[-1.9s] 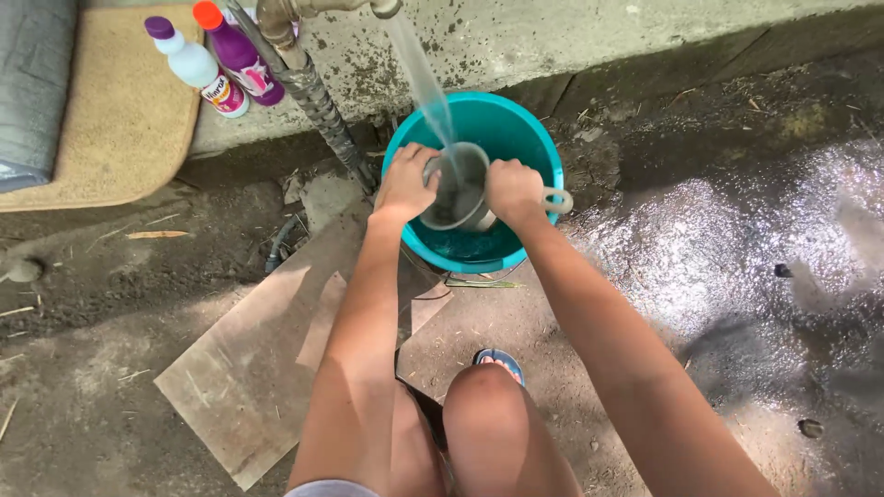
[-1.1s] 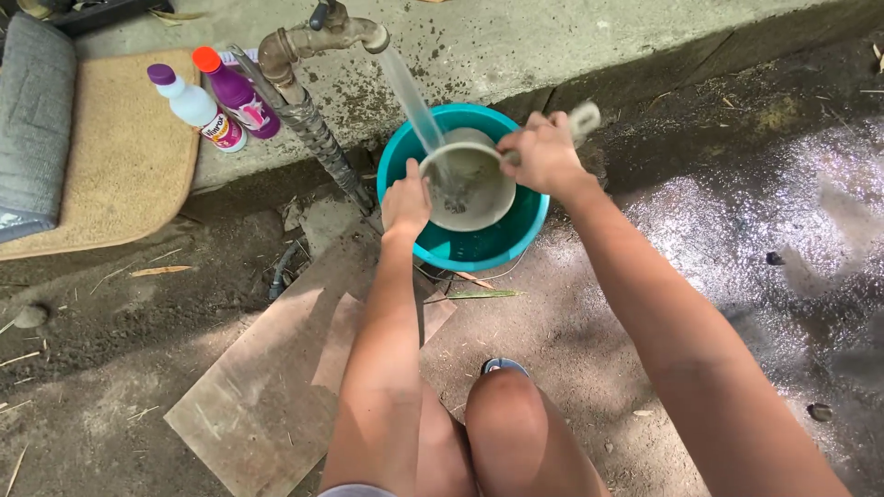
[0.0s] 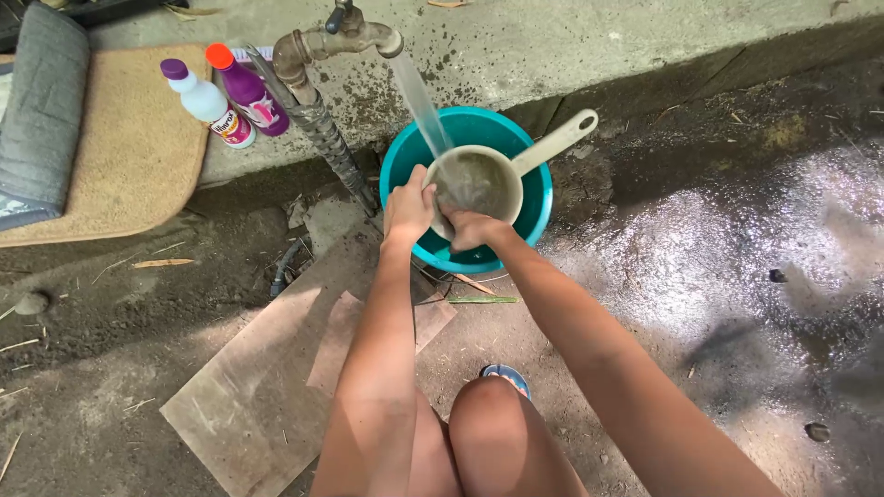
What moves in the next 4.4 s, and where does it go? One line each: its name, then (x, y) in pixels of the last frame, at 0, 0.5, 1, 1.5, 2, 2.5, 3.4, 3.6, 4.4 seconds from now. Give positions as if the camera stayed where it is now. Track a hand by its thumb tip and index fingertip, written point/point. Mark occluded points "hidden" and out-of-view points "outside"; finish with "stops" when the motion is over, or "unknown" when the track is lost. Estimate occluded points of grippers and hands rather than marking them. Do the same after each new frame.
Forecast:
beige plastic water dipper: (475, 189) (475, 208) (470, 187) (475, 198) (491, 165) (467, 151) (542, 172) (549, 192) (505, 173)
teal plastic bucket: (466, 189) (466, 189) (466, 189) (466, 189) (467, 187) (468, 215) (612, 324) (661, 323) (533, 233)
left hand: (432, 184)/(424, 180) (437, 193)/(431, 190) (425, 177)/(423, 170) (431, 176)/(432, 168) (442, 160)/(442, 156) (413, 161)/(421, 162) (494, 174)/(500, 171) (501, 182)/(508, 178) (489, 145)/(481, 124)
right hand: (453, 249)/(439, 201) (478, 229)/(464, 209) (491, 230)/(482, 224) (437, 177)/(435, 168) (502, 277)/(495, 252) (487, 240)/(481, 219) (575, 246)/(567, 235) (582, 249)/(584, 241) (521, 259)/(509, 239)

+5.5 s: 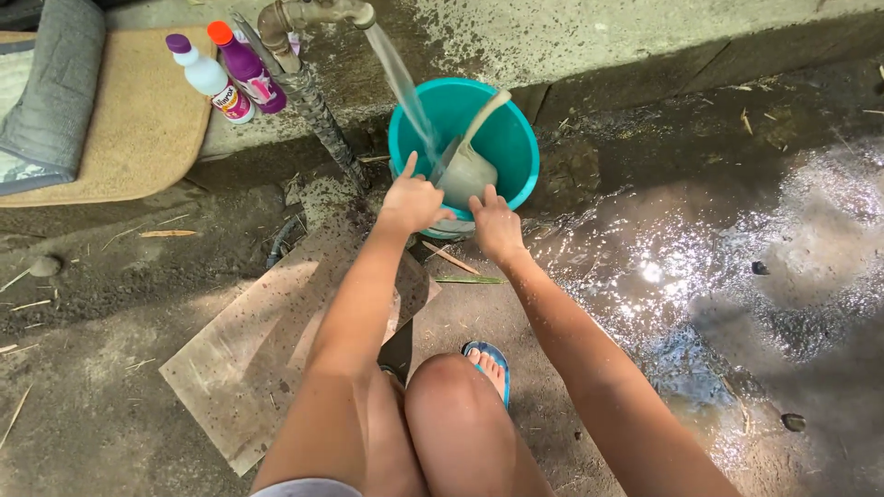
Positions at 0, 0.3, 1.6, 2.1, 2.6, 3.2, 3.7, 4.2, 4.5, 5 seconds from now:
teal plastic bucket: (463, 155) (457, 154) (469, 146) (468, 146) (465, 150) (461, 151) (461, 151) (473, 129) (490, 115) (501, 153)
left hand: (452, 223)/(423, 212) (437, 221)/(431, 203) (401, 144)/(419, 153) (397, 145)/(416, 153) (395, 147)/(412, 153) (387, 148)/(404, 156) (383, 148)/(401, 156) (375, 143)/(396, 150) (386, 142)/(406, 148) (388, 140)/(408, 146)
right hand: (485, 225)/(476, 208) (481, 228)/(475, 199) (480, 197)/(474, 200) (480, 195)/(473, 201) (475, 209)/(470, 210) (475, 206)/(465, 210) (475, 206)/(467, 211) (503, 178)/(497, 180) (530, 160)/(529, 160) (532, 199)/(524, 195)

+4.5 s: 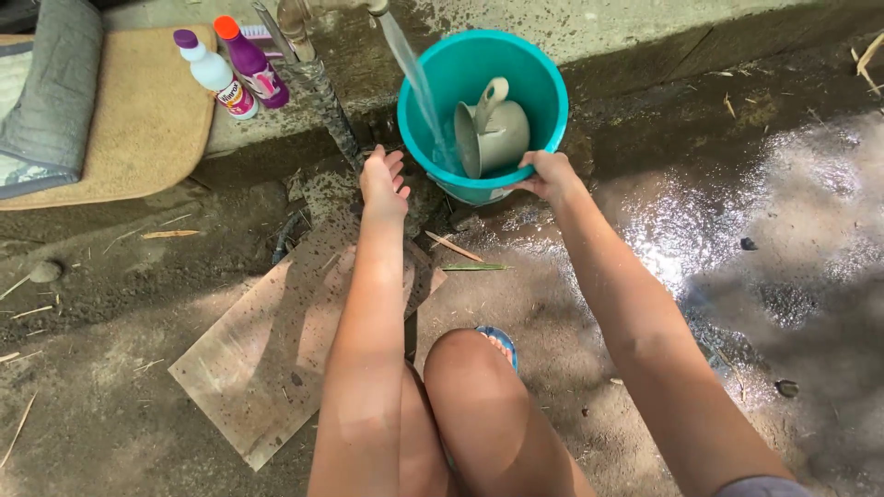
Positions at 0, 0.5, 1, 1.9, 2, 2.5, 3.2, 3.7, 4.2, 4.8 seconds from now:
teal plastic bucket: (482, 116) (494, 153) (482, 134) (461, 149) stops
brown rectangular board: (298, 335) (298, 335) (298, 335) (298, 335) (298, 335) (320, 323) (302, 305) (275, 280) (253, 294) (259, 299)
left hand: (379, 146)/(399, 151) (382, 144)/(401, 149) (401, 142)/(413, 148) (396, 201)/(385, 184) (379, 204)/(371, 190) (311, 352)/(285, 323) (344, 378)/(323, 311) (327, 351)/(289, 289) (330, 350)/(289, 292) (283, 316)/(274, 302)
right hand: (524, 159)/(522, 159) (526, 198)/(517, 194) (510, 187)/(503, 182) (451, 230)/(458, 224) (438, 260)/(416, 216) (425, 263)/(422, 253) (427, 237)/(428, 239) (407, 243)/(407, 244) (383, 246)/(389, 237) (425, 247)/(434, 244)

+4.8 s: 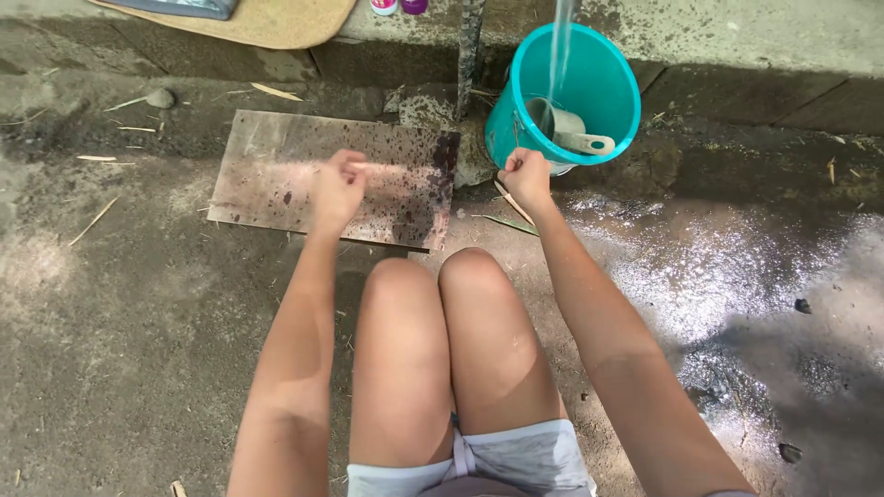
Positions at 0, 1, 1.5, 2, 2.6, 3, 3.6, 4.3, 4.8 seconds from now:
gray quilted mat: (173, 7) (173, 7) (173, 7) (173, 7) (173, 7) (173, 7) outside outside outside
left hand: (369, 175)/(365, 161) (267, 85)/(244, 80) outside/(173, 6) outside/(144, 34) outside/(172, 14) outside (244, 16)/outside outside outside
right hand: (503, 173)/(513, 172) (381, 94)/(368, 82) (322, 2)/(319, 16) (225, 15)/(226, 24) outside/(244, 1) (245, 4)/(246, 10) (252, 10)/(256, 18) outside outside

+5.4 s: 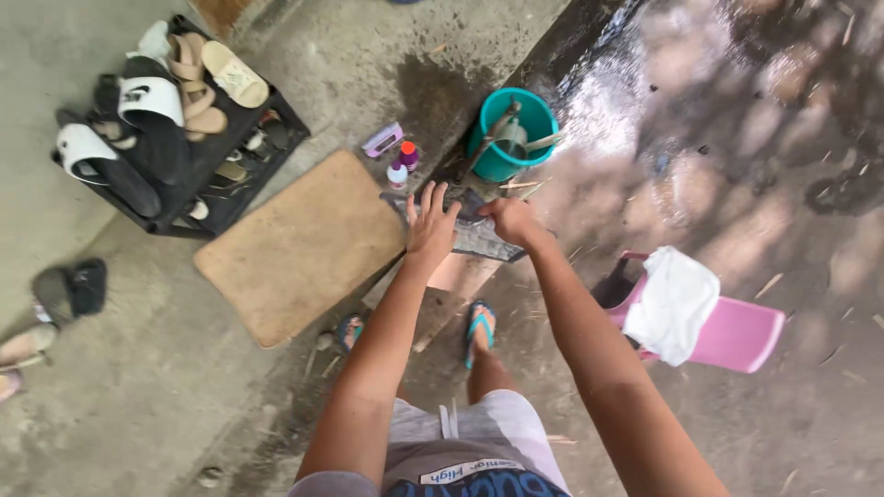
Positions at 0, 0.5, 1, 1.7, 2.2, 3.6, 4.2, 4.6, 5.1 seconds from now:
brown rectangular board: (442, 287) (442, 287) (442, 287) (442, 287) (442, 287) (442, 287) (435, 278) (480, 232) (562, 233)
gray quilted mat: (467, 228) (514, 240) (479, 233) (500, 271) (520, 291) (456, 251) (462, 245) (481, 225) (513, 262)
left hand: (454, 232)/(457, 206) (505, 228)/(496, 224) (485, 252)/(478, 261) (472, 282)/(467, 269) (423, 308)/(419, 299) (463, 267)/(458, 259) (461, 257)/(450, 253) (484, 232)/(476, 235) (511, 268)/(501, 254)
right hand: (495, 223)/(478, 216) (531, 212)/(529, 203) (489, 228)/(486, 237) (515, 253)/(510, 247) (520, 273)/(522, 268) (507, 242)/(506, 232) (492, 234)/(500, 227) (521, 205)/(524, 206) (587, 208)/(584, 200)

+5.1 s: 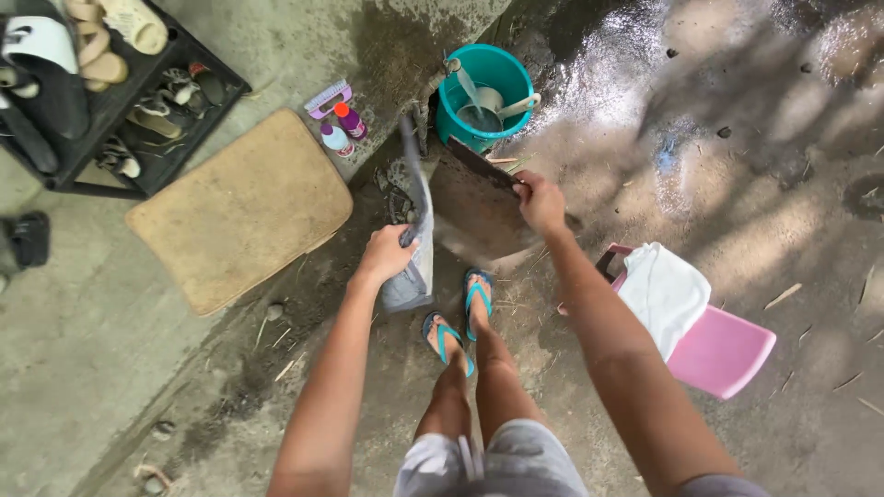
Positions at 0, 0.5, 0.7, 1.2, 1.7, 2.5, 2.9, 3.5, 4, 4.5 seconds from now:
teal plastic bucket: (483, 97) (483, 97) (483, 97) (483, 97) (483, 97) (483, 97) (483, 97) (483, 97) (518, 83) (588, 58)
brown rectangular board: (483, 207) (528, 215) (507, 222) (508, 178) (462, 178) (448, 175) (500, 137) (510, 120) (524, 109) (529, 71)
gray quilted mat: (412, 235) (468, 277) (487, 263) (478, 215) (480, 182) (465, 176) (495, 137) (531, 140) (542, 131) (548, 77)
dark faucet handle: (449, 64) (449, 64) (449, 64) (449, 64) (449, 64) (459, 89) (473, 75) stops
left hand: (417, 242)/(412, 225) (464, 251)/(481, 244) (475, 254)/(485, 238) (487, 198)/(494, 197) (505, 162)/(506, 164) (491, 155)/(489, 157) (484, 131)/(486, 133) (510, 112)/(508, 106) (522, 109)/(520, 99) (537, 61)/(536, 57)
right hand: (522, 180)/(519, 171) (517, 206)/(505, 193) (508, 225)/(504, 216) (517, 168)/(512, 163) (507, 72)/(492, 53) (467, 89)/(447, 93) (528, 33)/(517, 51) (547, 139)/(543, 139) (541, 117)/(548, 112) (587, 86)/(584, 91)

